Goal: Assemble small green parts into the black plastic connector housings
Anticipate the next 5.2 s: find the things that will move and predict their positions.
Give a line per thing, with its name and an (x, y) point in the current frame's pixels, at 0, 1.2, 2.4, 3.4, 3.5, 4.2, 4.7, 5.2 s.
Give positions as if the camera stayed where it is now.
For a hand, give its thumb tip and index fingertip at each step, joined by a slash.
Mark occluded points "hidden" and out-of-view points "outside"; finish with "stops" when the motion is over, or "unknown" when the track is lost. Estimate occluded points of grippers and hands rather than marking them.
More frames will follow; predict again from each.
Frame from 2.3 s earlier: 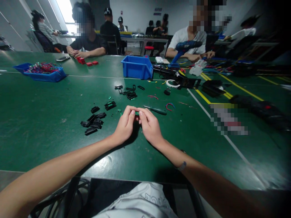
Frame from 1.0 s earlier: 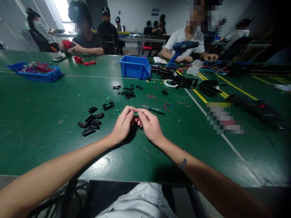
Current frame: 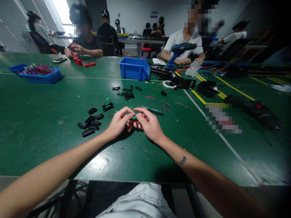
black connector housing with green insert: (134, 118) (135, 119) (136, 118) (137, 116) (137, 116) (136, 115) (137, 115) (136, 112)
left hand: (135, 113)/(134, 117) (136, 116)/(136, 117) (139, 120)/(142, 115) (137, 118)/(143, 113) (137, 118)/(143, 113) (137, 117)/(143, 113) (137, 117)/(142, 113) (135, 114)/(139, 109)
right hand: (137, 115)/(133, 111) (136, 115)/(133, 112) (138, 113)/(135, 110) (139, 113)/(135, 109) (139, 113)/(135, 109) (139, 113)/(135, 109) (139, 113)/(135, 109) (139, 111)/(141, 108)

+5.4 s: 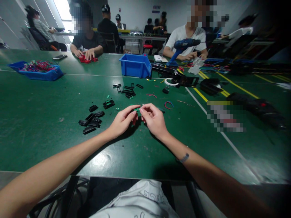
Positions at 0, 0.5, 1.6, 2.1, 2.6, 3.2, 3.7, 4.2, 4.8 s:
right hand: (140, 109)/(141, 110) (139, 110)/(140, 112) (138, 109)/(139, 112) (138, 110)/(139, 112) (138, 110)/(139, 112) (138, 109)/(140, 112) (138, 109)/(136, 112) (138, 110)/(134, 109) (139, 110)/(134, 110)

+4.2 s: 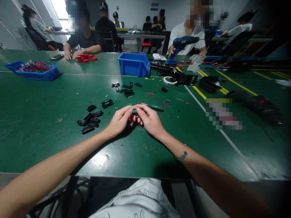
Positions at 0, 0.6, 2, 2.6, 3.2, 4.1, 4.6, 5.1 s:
left hand: (133, 109)/(140, 110) (133, 110)/(140, 111) (133, 111)/(139, 112) (133, 111)/(139, 112) (133, 111)/(140, 113) (133, 111)/(139, 112) (133, 111)/(138, 115) (134, 111)/(137, 116)

